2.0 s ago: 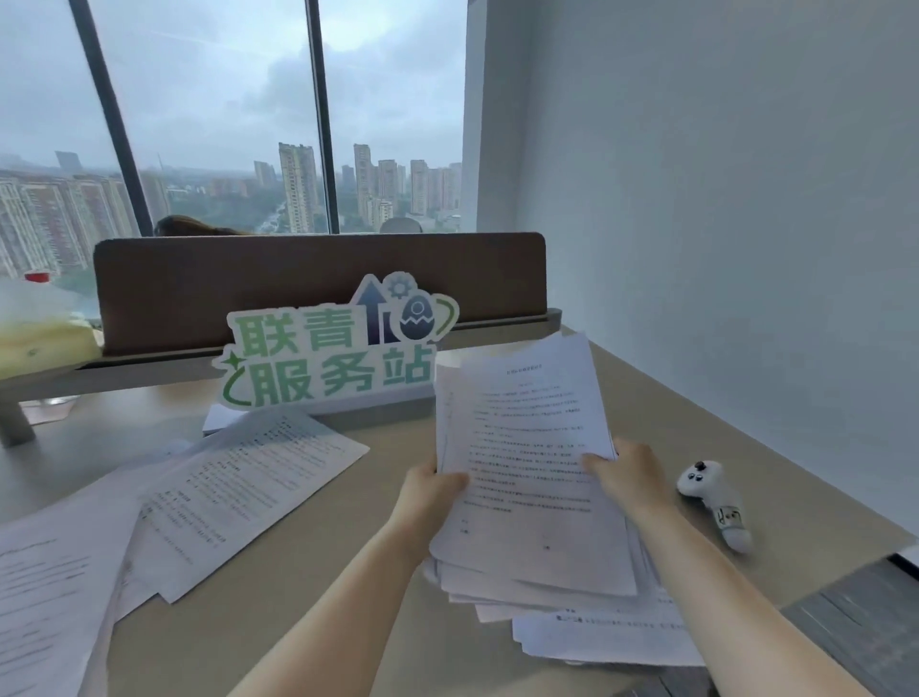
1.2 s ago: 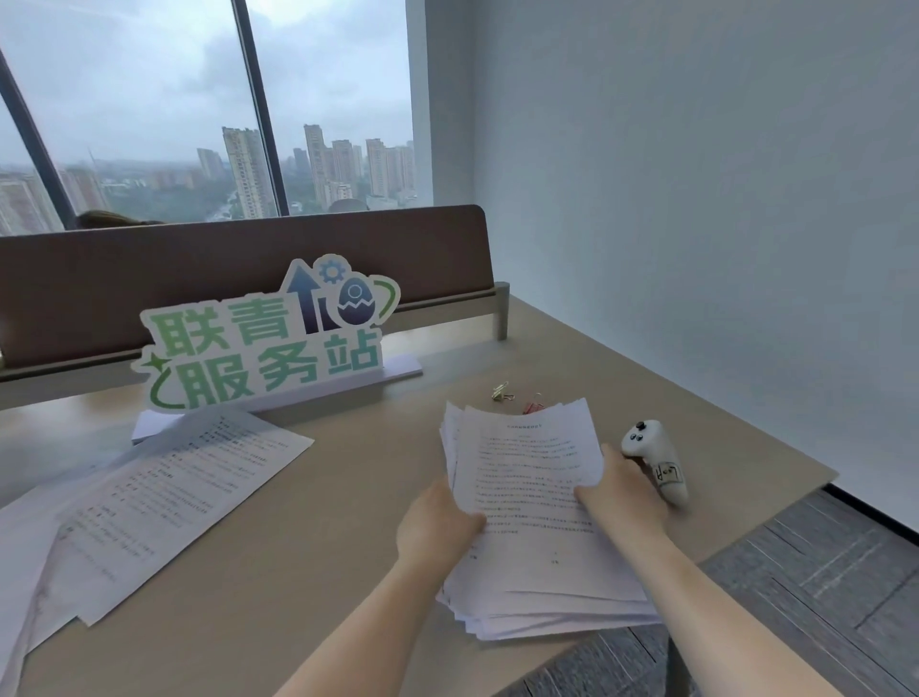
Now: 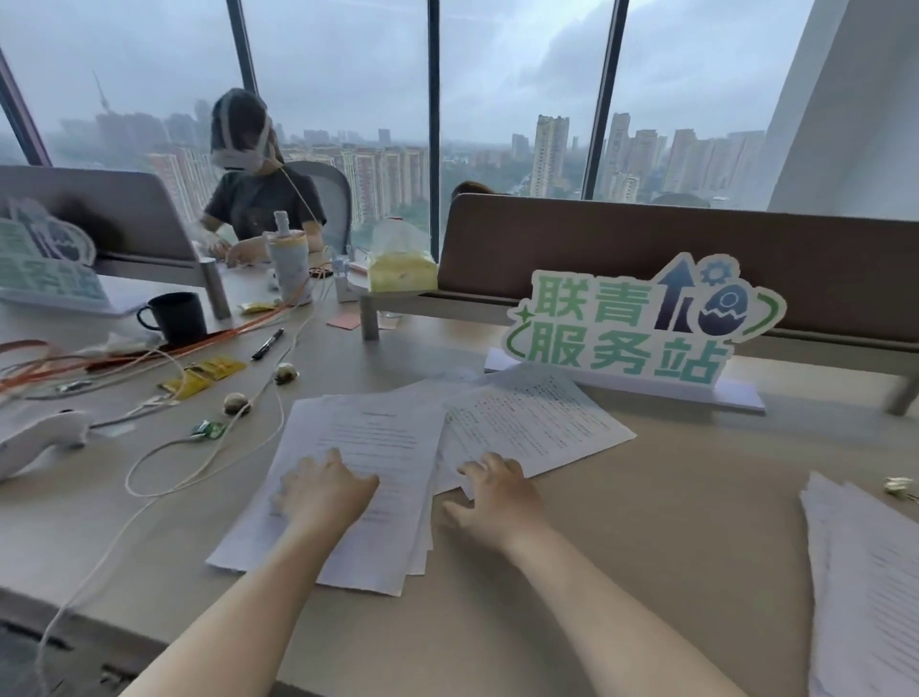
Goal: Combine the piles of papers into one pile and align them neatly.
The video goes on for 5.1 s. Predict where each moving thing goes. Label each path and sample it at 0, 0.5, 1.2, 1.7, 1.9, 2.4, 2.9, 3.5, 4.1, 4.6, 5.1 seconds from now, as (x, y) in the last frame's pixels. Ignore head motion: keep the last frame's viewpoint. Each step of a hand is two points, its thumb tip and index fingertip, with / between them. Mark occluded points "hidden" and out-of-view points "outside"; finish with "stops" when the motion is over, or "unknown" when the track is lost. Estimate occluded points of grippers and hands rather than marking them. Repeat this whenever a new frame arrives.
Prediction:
loose bunch of printed sheets: (395, 460) (386, 463) (440, 431) (475, 442) (477, 446) (471, 460) (472, 450) (561, 330) (621, 386) (857, 536) outside
left hand: (368, 474)/(335, 458) (341, 488)/(292, 458) (354, 448)/(336, 427) (426, 414)/(399, 393) (438, 411)/(405, 390) (443, 418)/(412, 411) (421, 419)/(423, 410) (478, 332)/(487, 332) (540, 416)/(549, 418) (748, 518)/(758, 510) (864, 620)/(853, 618)
right hand: (445, 500)/(462, 465) (407, 476)/(406, 475) (477, 458)/(486, 441) (546, 458)/(554, 467) (544, 459)/(545, 461) (541, 466)/(535, 466) (545, 460)/(550, 454) (632, 351)/(634, 369) (689, 431)/(684, 411) outside outside

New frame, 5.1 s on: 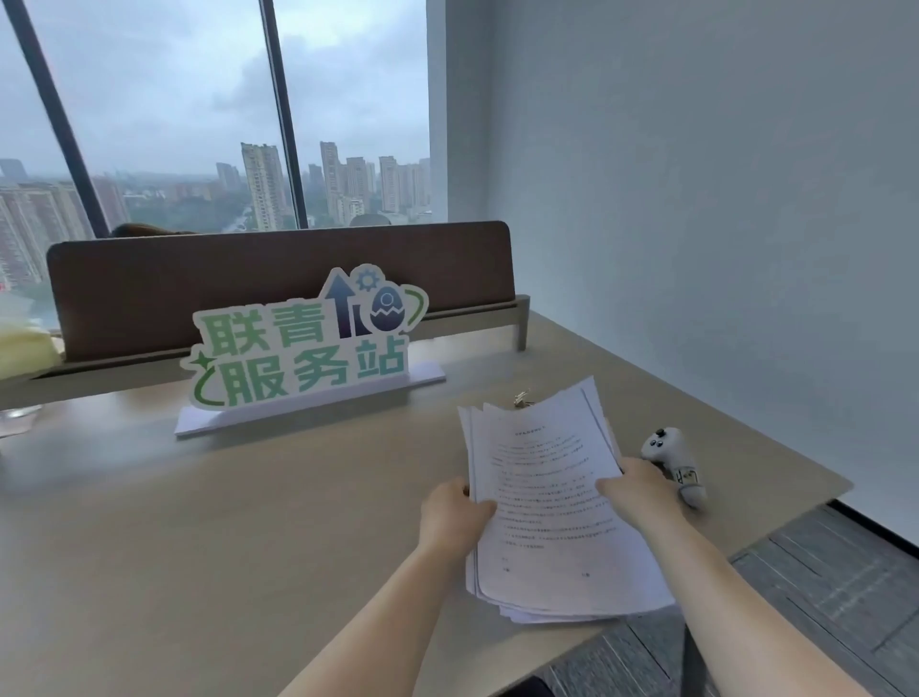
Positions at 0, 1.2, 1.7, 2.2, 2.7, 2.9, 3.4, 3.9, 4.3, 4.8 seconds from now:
thick stack of printed papers: (560, 612) (510, 543) (491, 536) (478, 532) (392, 406) (344, 379) (321, 404) (344, 405) (274, 418) (312, 468)
left hand: (489, 506)/(487, 508) (465, 524)/(446, 518) (448, 516)/(431, 513) (439, 516)/(427, 506) (390, 406)/(380, 394) (369, 396)/(358, 385) (366, 416)/(338, 398) (343, 408)/(335, 405) (327, 364)/(318, 372) (257, 423)/(211, 374)
right hand: (603, 484)/(600, 485) (557, 507)/(578, 501) (559, 494)/(566, 488) (533, 502)/(541, 484) (498, 390)/(507, 375) (468, 384)/(479, 367) (449, 394)/(469, 363) (482, 381)/(539, 335) (447, 394)/(448, 384) (458, 446)/(461, 448)

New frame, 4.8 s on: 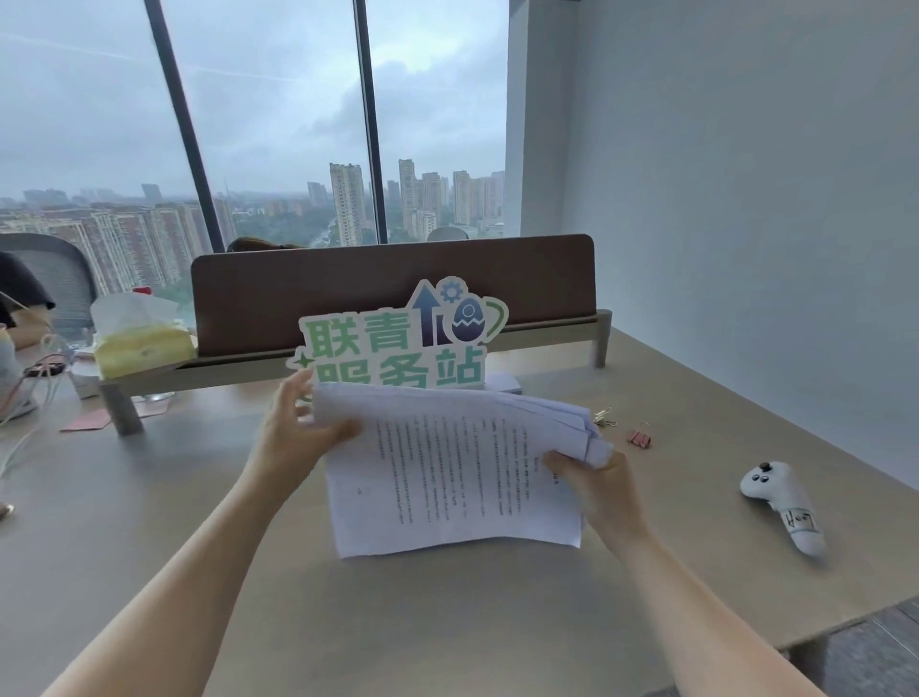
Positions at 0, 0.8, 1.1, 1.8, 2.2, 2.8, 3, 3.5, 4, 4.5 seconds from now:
thick stack of printed papers: (457, 467) (448, 459) (451, 461) (453, 465) (447, 462) (435, 465) (436, 466) (426, 468) (426, 476) (424, 462)
left hand: (360, 421)/(323, 374) (351, 416)/(342, 415) (343, 356)/(347, 382) (323, 394)/(346, 392) (372, 433)/(361, 419) (355, 451)/(348, 436) (362, 453)/(352, 439) (326, 411)/(321, 409) (316, 396)/(325, 409) (346, 448)/(335, 438)
right hand: (544, 461)/(547, 462) (543, 416)/(575, 353) (553, 397)/(553, 378) (554, 411)/(557, 379) (530, 439)/(525, 428) (514, 435)/(517, 417) (516, 443)/(511, 435) (539, 416)/(563, 361) (527, 418)/(522, 391) (510, 441)/(503, 440)

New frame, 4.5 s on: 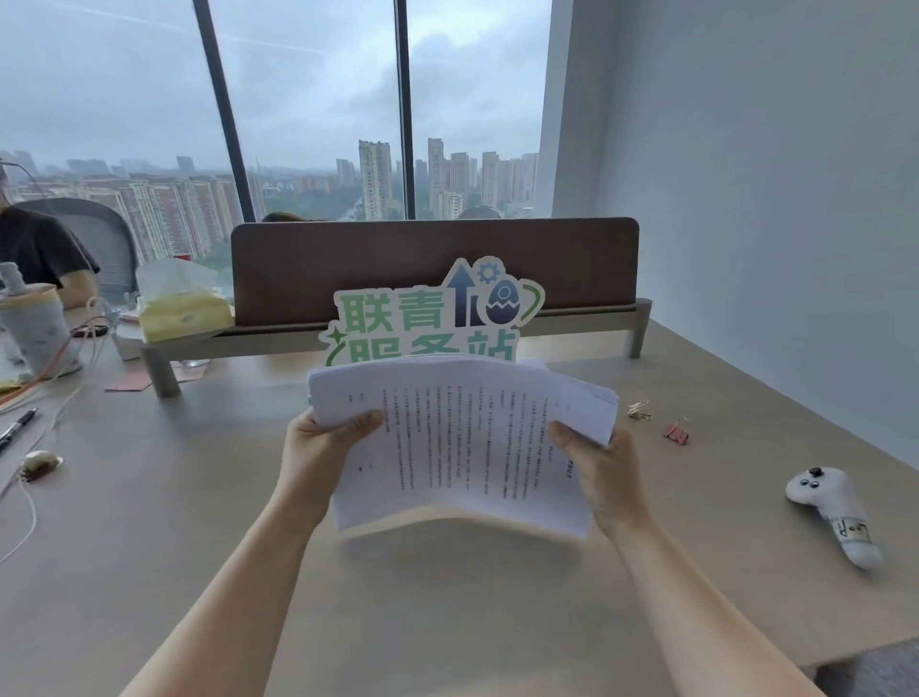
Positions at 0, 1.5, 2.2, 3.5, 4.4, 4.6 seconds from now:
thick stack of printed papers: (462, 443) (438, 421) (497, 411) (480, 429) (482, 406) (479, 427)
left hand: (384, 424)/(373, 413) (378, 461)/(372, 449) (402, 439)/(396, 417) (398, 347)/(404, 312) (428, 329)/(428, 332) (421, 355)/(396, 325)
right hand: (551, 427)/(545, 426) (548, 449)/(546, 441) (554, 397)/(550, 391) (569, 345)/(565, 303) (554, 334)/(558, 311) (557, 363)/(604, 296)

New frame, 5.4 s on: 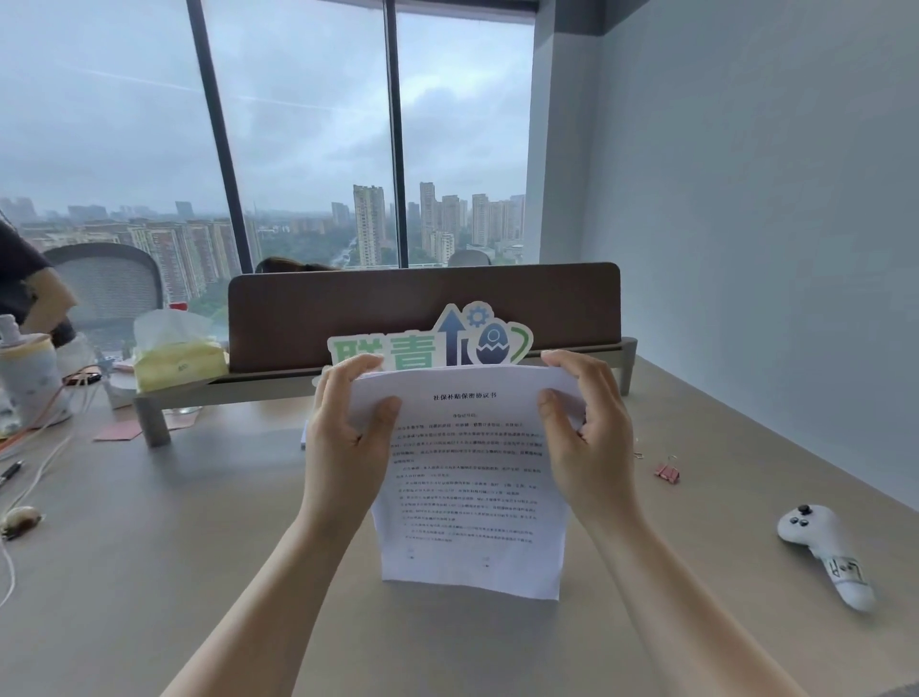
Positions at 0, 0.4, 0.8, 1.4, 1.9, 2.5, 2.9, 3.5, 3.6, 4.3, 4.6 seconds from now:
thick stack of printed papers: (468, 479) (470, 485) (469, 473) (471, 479) (471, 476) (471, 480) (470, 507) (469, 469) (471, 472) stops
left hand: (395, 401)/(379, 360) (429, 416)/(428, 418) (433, 431)/(437, 426) (434, 475)/(433, 460) (395, 410)/(357, 357) (388, 395)/(370, 349) (422, 455)/(419, 456) (428, 452)/(425, 440) (431, 464)/(425, 454) (395, 398)/(352, 334) (391, 395)/(395, 368)
right hand: (548, 392)/(545, 351) (533, 423)/(518, 420) (521, 431)/(508, 427) (515, 459)/(509, 440) (550, 406)/(579, 336) (562, 388)/(573, 340) (551, 394)/(575, 344) (512, 465)/(504, 449) (512, 474)/(504, 460) (549, 403)/(564, 342) (551, 399)/(549, 357)

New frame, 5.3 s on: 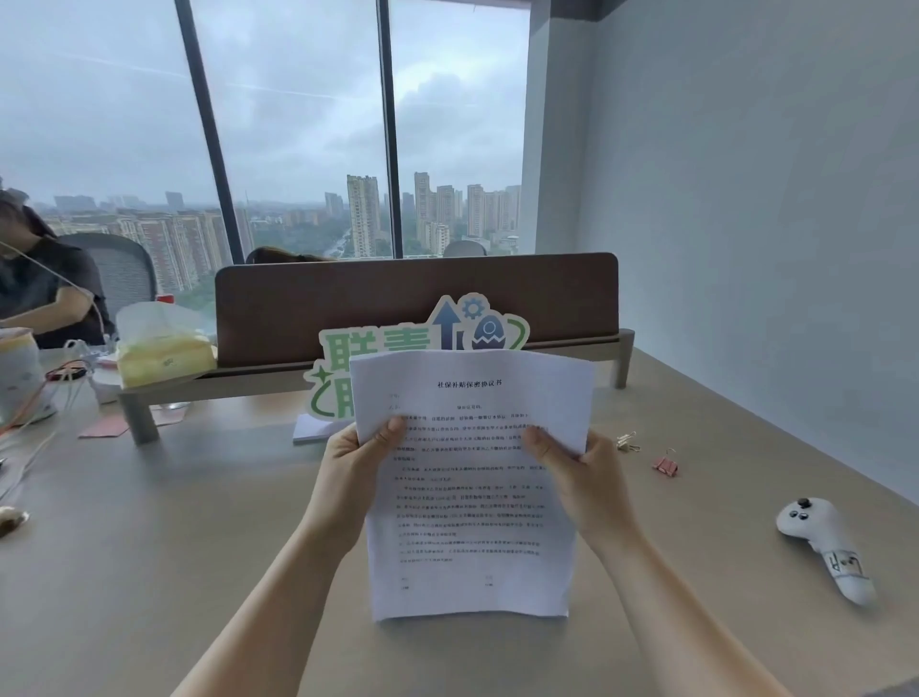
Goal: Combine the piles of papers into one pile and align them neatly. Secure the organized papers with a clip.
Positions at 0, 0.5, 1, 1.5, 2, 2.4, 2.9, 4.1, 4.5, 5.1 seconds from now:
thick stack of printed papers: (470, 481) (535, 517) (562, 553) stops
pink binder clip: (665, 466) (665, 466) (665, 466) (665, 466) (665, 466) (657, 463) (646, 453) (498, 439) (495, 450) (494, 451)
left hand: (403, 424)/(418, 427) (471, 423)/(478, 428) (497, 461)/(507, 475) (494, 462)/(502, 476) (495, 468)/(505, 478) stops
right hand: (526, 433)/(520, 431) (571, 427)/(566, 429) (588, 479)/(579, 479) (590, 487)/(584, 484) (676, 458)/(683, 448) (669, 448)/(660, 455) (660, 442)/(651, 446) (497, 430)/(492, 427) (492, 439)/(488, 437) (491, 438)/(491, 439)

